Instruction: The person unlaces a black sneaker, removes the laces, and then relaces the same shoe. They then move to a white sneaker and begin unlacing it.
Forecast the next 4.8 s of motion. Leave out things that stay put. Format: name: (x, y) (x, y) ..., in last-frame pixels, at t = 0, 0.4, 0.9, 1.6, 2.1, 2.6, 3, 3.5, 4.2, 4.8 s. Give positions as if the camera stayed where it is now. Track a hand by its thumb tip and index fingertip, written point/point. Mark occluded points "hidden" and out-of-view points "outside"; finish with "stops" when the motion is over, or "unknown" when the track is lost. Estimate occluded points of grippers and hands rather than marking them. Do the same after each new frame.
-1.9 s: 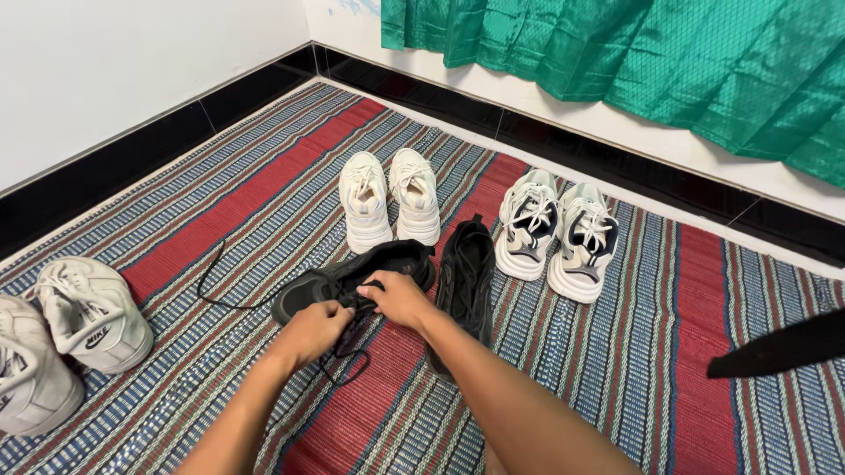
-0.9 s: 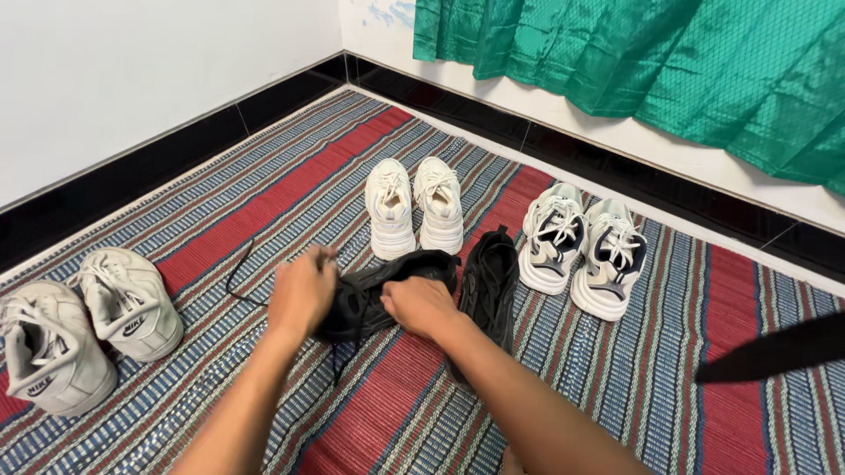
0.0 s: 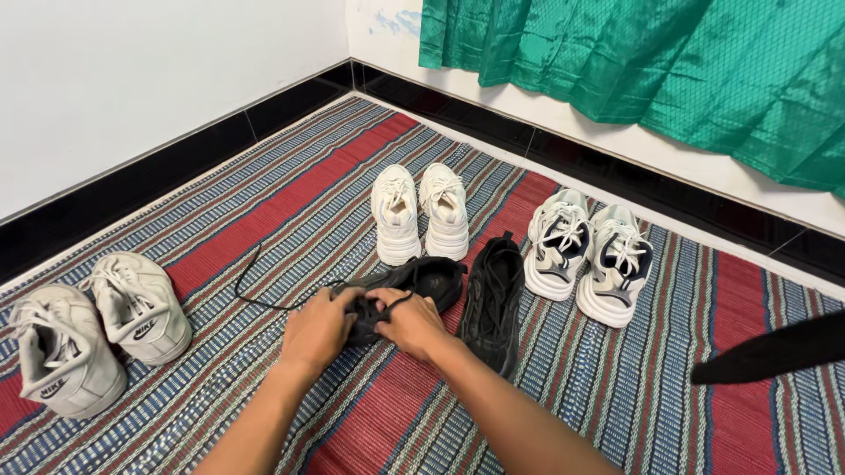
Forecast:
black shoelace: (370, 309) (374, 291) (423, 254) (378, 309) (384, 311) (381, 309) (380, 306) (376, 310) (379, 306) (362, 317)
left hand: (349, 318)/(351, 296) (358, 294)/(354, 265) (380, 330)/(363, 294) (360, 309)/(354, 300) (376, 309)/(366, 314) (378, 302)/(366, 303) (379, 306)/(362, 307) (367, 299)/(358, 313) (373, 301)/(359, 312) (358, 308)/(352, 324)
right hand: (379, 329)/(373, 296) (389, 281)/(384, 290) (476, 215)/(473, 229) (394, 321)/(396, 307) (388, 296)/(393, 304) (392, 292)/(386, 296) (393, 291)/(389, 298) (394, 292)/(391, 298) (398, 292)/(395, 300) (396, 294)/(394, 305)

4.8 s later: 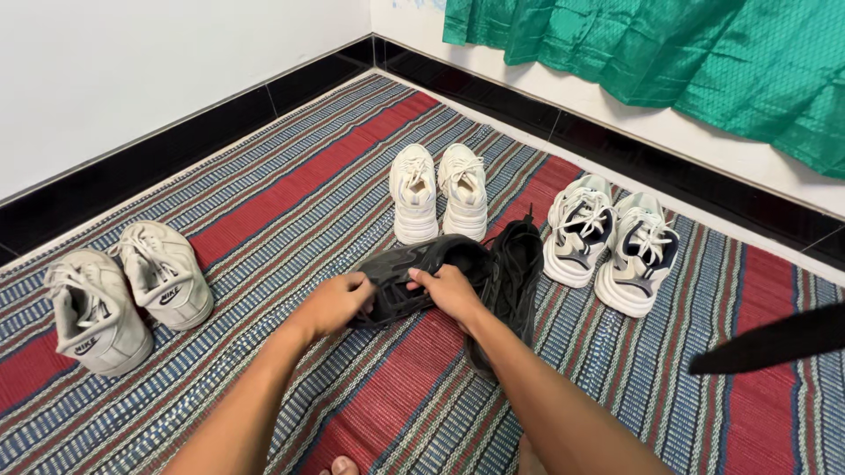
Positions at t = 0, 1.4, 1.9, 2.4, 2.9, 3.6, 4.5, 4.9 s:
black shoelace: (379, 294) (393, 292) (373, 312) (390, 310) (396, 306) (398, 316) (397, 313) (374, 274)
left hand: (376, 285)/(369, 301) (394, 278)/(372, 290) (374, 300)/(367, 320) (390, 299)/(380, 312) (399, 286)/(388, 287) (401, 285)/(399, 287) (392, 288)/(385, 299) (370, 260)/(368, 266)

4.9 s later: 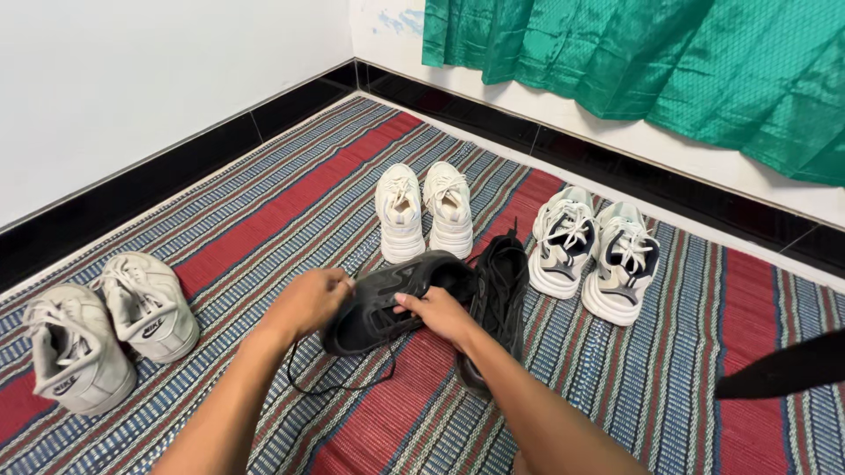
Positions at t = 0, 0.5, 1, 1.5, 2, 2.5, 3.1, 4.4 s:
black shoelace: (354, 297) (351, 311) (381, 324) (387, 329) (379, 339) (386, 339) (385, 327) (378, 310)
left hand: (349, 283)/(348, 289) (347, 306)/(353, 293) (386, 320)/(378, 316) (383, 335)/(377, 332) (371, 334)/(364, 347) (385, 340)/(377, 353) (389, 330)/(379, 325) (373, 303)/(371, 312)
right hand: (400, 299)/(395, 303) (388, 330)/(382, 303) (412, 314)/(403, 304) (401, 311)/(404, 305) (394, 312)/(398, 306) (396, 314)/(400, 307) (394, 323)/(398, 310) (381, 294)/(392, 288)

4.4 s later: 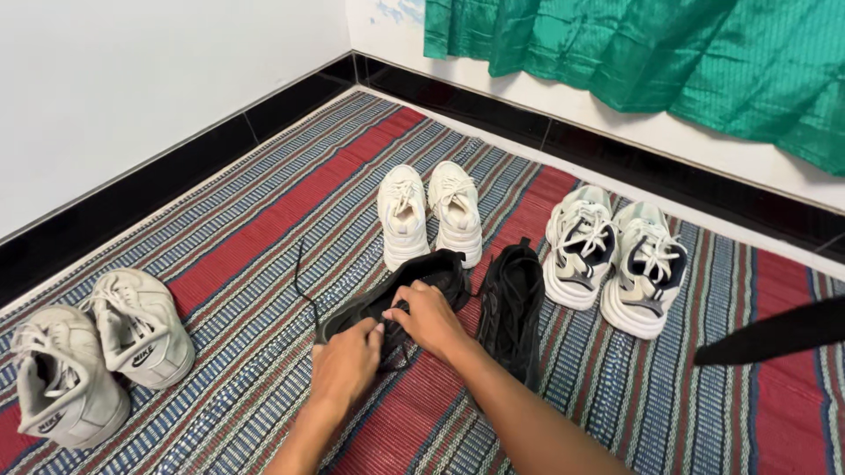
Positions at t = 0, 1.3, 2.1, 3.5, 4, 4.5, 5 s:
black shoelace: (384, 332) (390, 338) (385, 335) (388, 349) (387, 347) (375, 329) (333, 278)
left hand: (379, 325)/(377, 333) (387, 331)/(374, 332) (385, 333)/(373, 338) (382, 342)/(368, 357) (384, 337)/(380, 339) (371, 282)/(375, 299) (289, 191)/(284, 204)
right hand: (387, 314)/(399, 305) (390, 318)/(401, 310) (387, 315)/(398, 308) (389, 314)/(401, 306) (387, 317)/(398, 310) (387, 317)/(395, 309) (393, 331)/(374, 308)

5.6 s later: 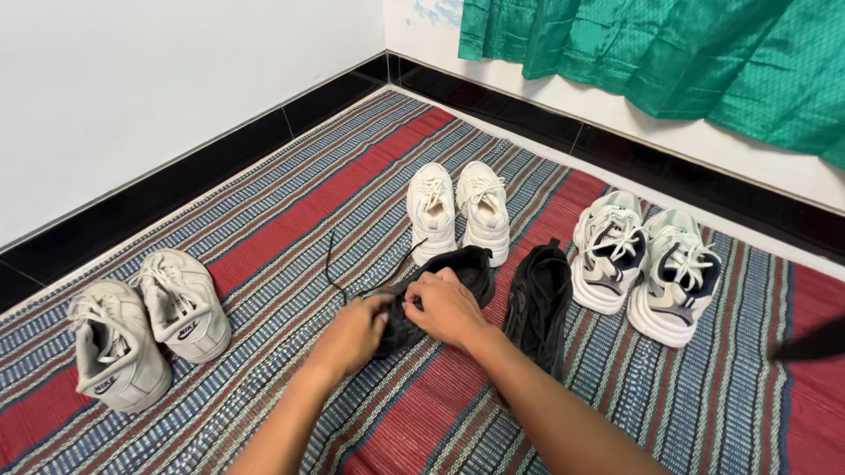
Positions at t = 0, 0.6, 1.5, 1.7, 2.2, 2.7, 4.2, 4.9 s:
left hand: (385, 319)/(389, 299) (364, 317)/(364, 305) (385, 320)/(378, 318) (389, 311)/(381, 298) stops
right hand: (405, 307)/(409, 302) (414, 309)/(419, 303) (400, 306)/(410, 311) (397, 306)/(403, 312) (394, 309)/(409, 314) (397, 316)/(399, 317) (393, 308)/(405, 305) (410, 323)/(410, 323)

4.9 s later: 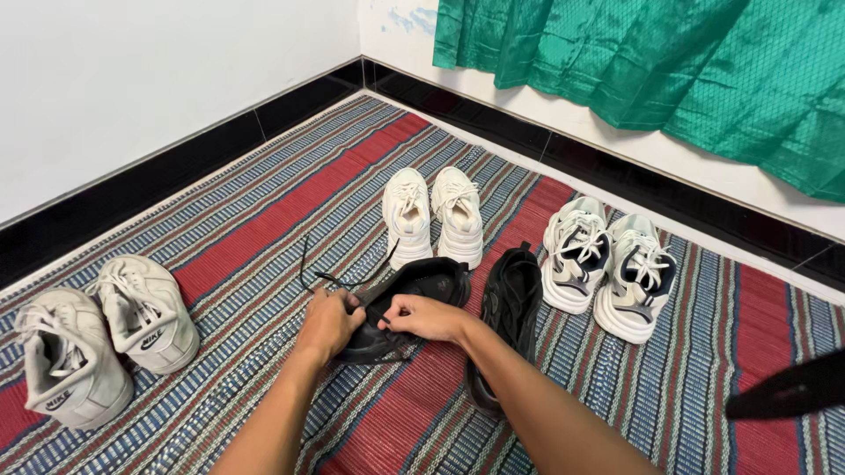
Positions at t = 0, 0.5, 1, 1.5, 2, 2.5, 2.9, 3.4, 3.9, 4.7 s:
black shoelace: (362, 301) (361, 298) (364, 299) (363, 298) (365, 302) (366, 301) (371, 308) (369, 338) (373, 320) (365, 322)
left hand: (362, 311)/(352, 302) (367, 311)/(355, 302) (365, 311)/(356, 303) (363, 310)/(354, 303) (366, 313)/(365, 297) (365, 312)/(370, 309) (377, 312)/(361, 314) (378, 362)/(378, 344) (368, 310)/(359, 302) (362, 311)/(360, 308)
right hand: (387, 324)/(387, 324) (370, 304)/(380, 306) (379, 308)/(396, 319) (380, 306)/(374, 296) (377, 306)/(379, 307) (373, 283)/(382, 297) (374, 291)/(384, 311) (376, 294)/(383, 309) (377, 308)/(380, 307) (370, 312)/(377, 314)

